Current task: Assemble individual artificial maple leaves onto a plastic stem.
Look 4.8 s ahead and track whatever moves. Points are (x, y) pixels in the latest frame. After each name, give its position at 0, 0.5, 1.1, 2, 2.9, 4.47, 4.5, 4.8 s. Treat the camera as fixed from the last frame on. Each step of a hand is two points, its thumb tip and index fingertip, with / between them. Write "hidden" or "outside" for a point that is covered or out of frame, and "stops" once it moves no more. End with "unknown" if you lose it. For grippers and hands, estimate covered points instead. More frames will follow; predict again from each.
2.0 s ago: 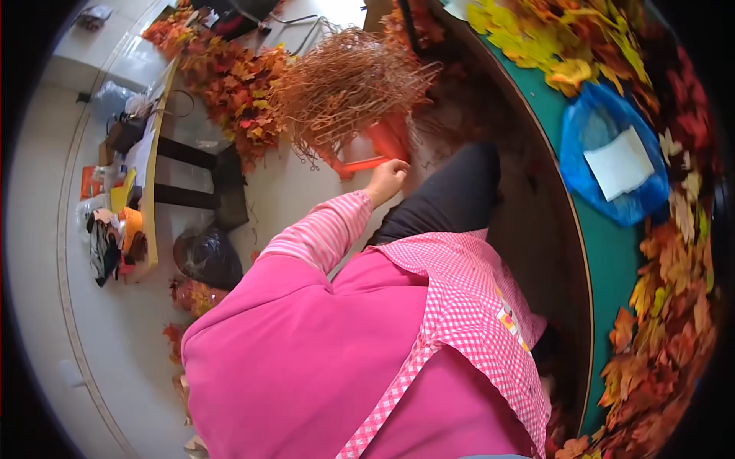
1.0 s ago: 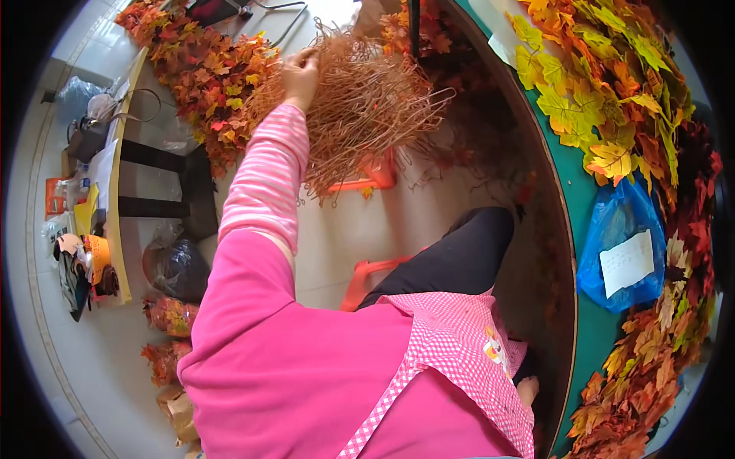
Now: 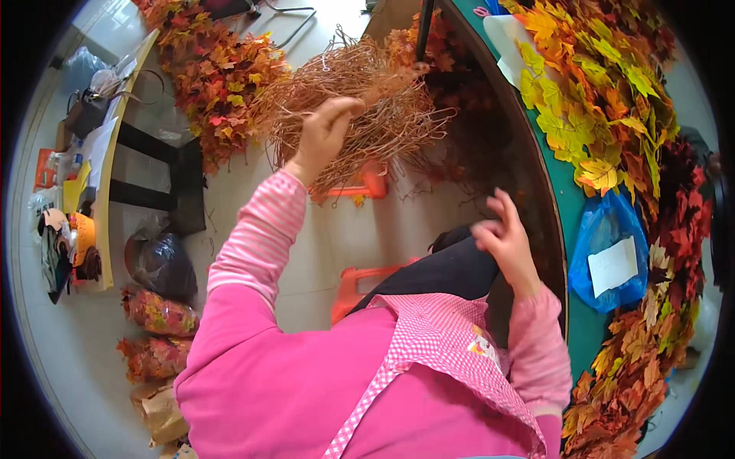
small bunch of brown plastic stems: (379, 92) (334, 125) (462, 188) (480, 180) (503, 220) (384, 89) (380, 92) (451, 137)
brown plastic stem with loop end: hidden hidden hidden hidden hidden (512, 311) (498, 277) (495, 308)
left hand: (347, 114)/(359, 104) (324, 132)/(336, 125) (328, 96)/(316, 83) (504, 43)/(511, 54) (508, 243)/(524, 197) (380, 29)/(382, 34) (380, 28)/(380, 33) (474, 96)/(471, 111)
right hand: (476, 229)/(495, 192) (365, 147)/(363, 137) (567, 205)/(555, 204) (524, 253)/(562, 224) (515, 222)/(500, 227) (576, 412)/(568, 410) (570, 421)/(561, 419) (590, 404)/(582, 405)

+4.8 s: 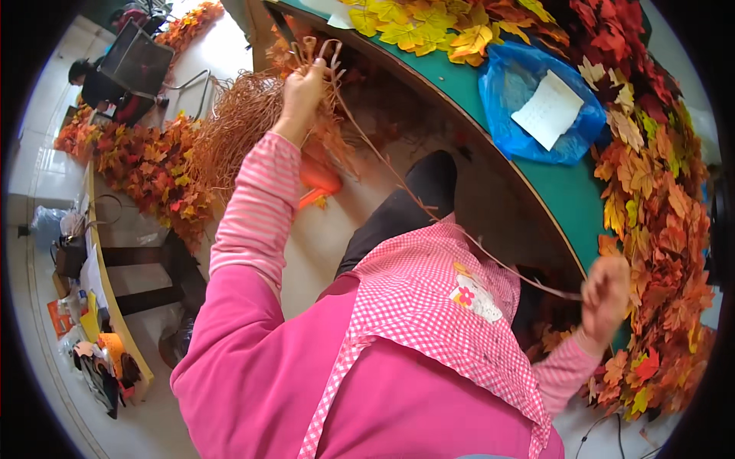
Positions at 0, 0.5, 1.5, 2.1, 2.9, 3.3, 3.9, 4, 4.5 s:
small bunch of brown plastic stems: (324, 103) (388, 143) (228, 129) (285, 163) (377, 191) (396, 183) (412, 167) (391, 164) (159, 95)
brown plastic stem with loop end: (442, 220) (410, 222) (419, 223) (404, 200) (420, 212) (418, 210) (427, 205) (415, 204) (469, 215)
left hand: (319, 60)/(327, 73) (399, 109)/(397, 119) (167, 65)/(176, 60) (200, 23)/(219, 19) (407, 250)/(430, 202) (389, 219)/(392, 221) (400, 175)/(381, 162) (367, 158)/(350, 155) (131, 67)/(122, 77)
right hand: (617, 266)/(610, 272) (416, 156)/(394, 161) (553, 315)/(550, 325) (477, 229)/(458, 206) (441, 219)/(431, 221) (442, 234)/(436, 234) (429, 229)/(438, 234) (440, 235)/(448, 239) (522, 244)/(523, 257)

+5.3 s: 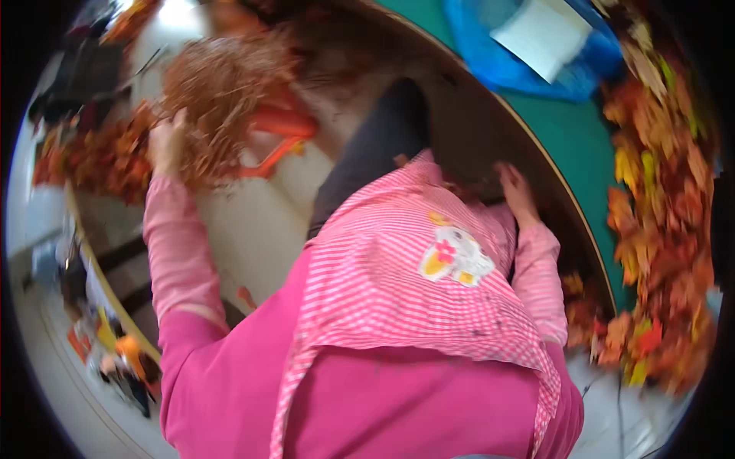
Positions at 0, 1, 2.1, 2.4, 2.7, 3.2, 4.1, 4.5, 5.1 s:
small bunch of brown plastic stems: (201, 143) (180, 123) (180, 123) (180, 123) (180, 123) (180, 123) hidden hidden hidden
brown plastic stem with loop end: (459, 184) (462, 153) (507, 196) (542, 215) (584, 242) (499, 143) (586, 137) (611, 150) (541, 143)
left hand: (182, 113)/(176, 121) (418, 111)/(416, 112) (405, 83)/(410, 72) (487, 173)/(502, 162) (567, 246)/(581, 232) outside (563, 172)/(559, 163) (615, 173)/(616, 171) (537, 147)/(538, 148)
right hand: (502, 167)/(498, 164) (506, 212)/(509, 222) (562, 232)/(564, 227) (588, 242)/(589, 228) (666, 230)/(650, 200) (505, 244)/(492, 236) (588, 160)/(580, 150) (596, 184)/(585, 179) (706, 187)/(707, 186)

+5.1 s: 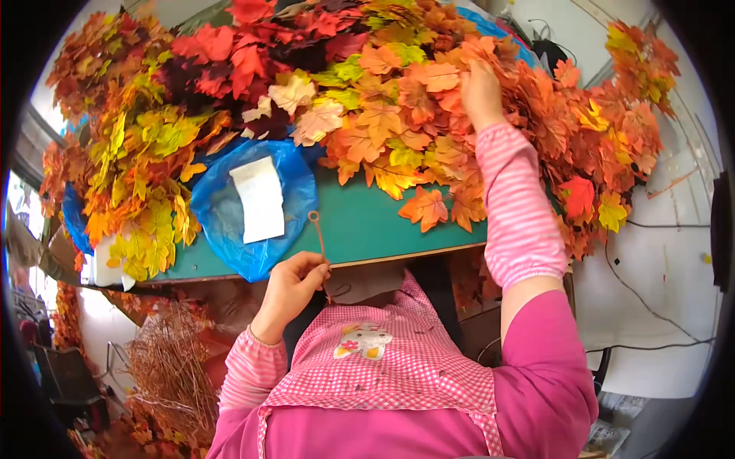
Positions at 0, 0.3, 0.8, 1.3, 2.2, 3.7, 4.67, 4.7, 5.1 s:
brown plastic stem with loop end: (324, 262) (317, 258) (333, 255) (306, 222) (311, 225) (309, 247) (336, 245) stops
orange maple leaf: hidden hidden (440, 34) (332, 235) (343, 257) (300, 292) (333, 279) stops
left hand: (323, 268)/(327, 265) (317, 265)/(320, 262) (332, 266)/(335, 263) (308, 226)/(310, 219) (314, 229)/(317, 224) (305, 250)/(314, 244) (335, 244)/(335, 243) stops
right hand: (464, 68)/(466, 64) (464, 78)/(468, 73) (458, 54)/(459, 54) (361, 238)/(362, 233) (332, 231)/(331, 228) (342, 252)/(339, 252) (381, 152)/(374, 129) (383, 162)/(373, 141) (382, 127)/(378, 120)

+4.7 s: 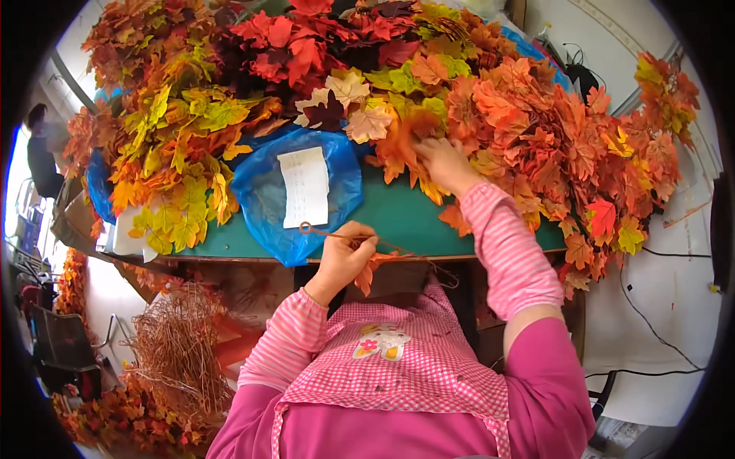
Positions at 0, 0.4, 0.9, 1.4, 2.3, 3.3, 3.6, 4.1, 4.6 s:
yellow-green maple leaf: hidden hidden hidden hidden (428, 77) (376, 77) (397, 52) (412, 246) (400, 248)
right hand: (425, 167)/(416, 146) (430, 132)/(425, 126) (443, 64)/(437, 60) (426, 108)/(427, 93) (444, 87)/(451, 77) (405, 76)/(404, 72) (423, 60)/(423, 56) (403, 217)/(400, 213) (390, 224)/(387, 220)

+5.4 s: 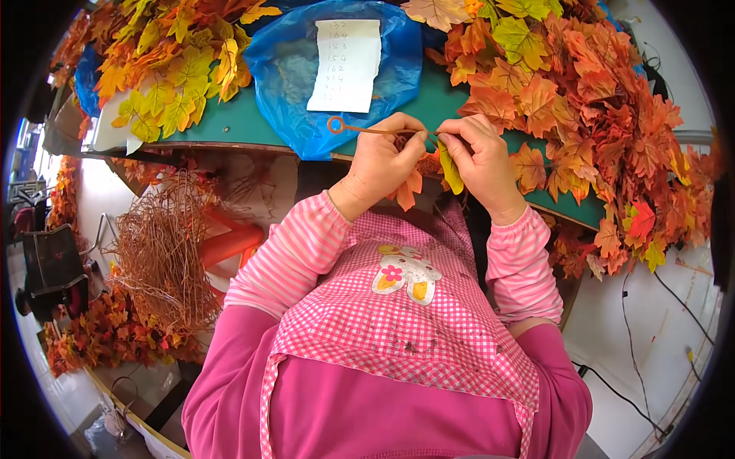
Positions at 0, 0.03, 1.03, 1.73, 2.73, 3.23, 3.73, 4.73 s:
brown plastic stem with loop end: (423, 132) (423, 132) (429, 180) (439, 160) (448, 173) (428, 150) (454, 170) (455, 165)
orange maple leaf: (409, 186) (409, 186) (400, 170) (398, 211) (340, 158) stops
yellow-green maple leaf: (450, 168) (450, 168) (453, 218) (438, 208) (428, 176) (413, 197) (412, 195) (415, 191)
red-orange maple leaf: (528, 168) (528, 168) (528, 168) (528, 168) (528, 168) (528, 168) (528, 168) (597, 127)
left hand: (424, 136)/(423, 135) (424, 137)/(423, 135) (360, 207)/(407, 186) (428, 162)/(428, 155) (434, 139)/(430, 134) (428, 157)/(430, 151) (429, 154)/(436, 152) (430, 151)/(434, 148)
right hand: (447, 137)/(446, 129) (446, 137)/(446, 130) (454, 181)/(453, 172) (454, 169)/(463, 143) (464, 128)/(463, 128) (428, 129)/(428, 123) (553, 169)/(556, 162) (623, 157)/(623, 149)

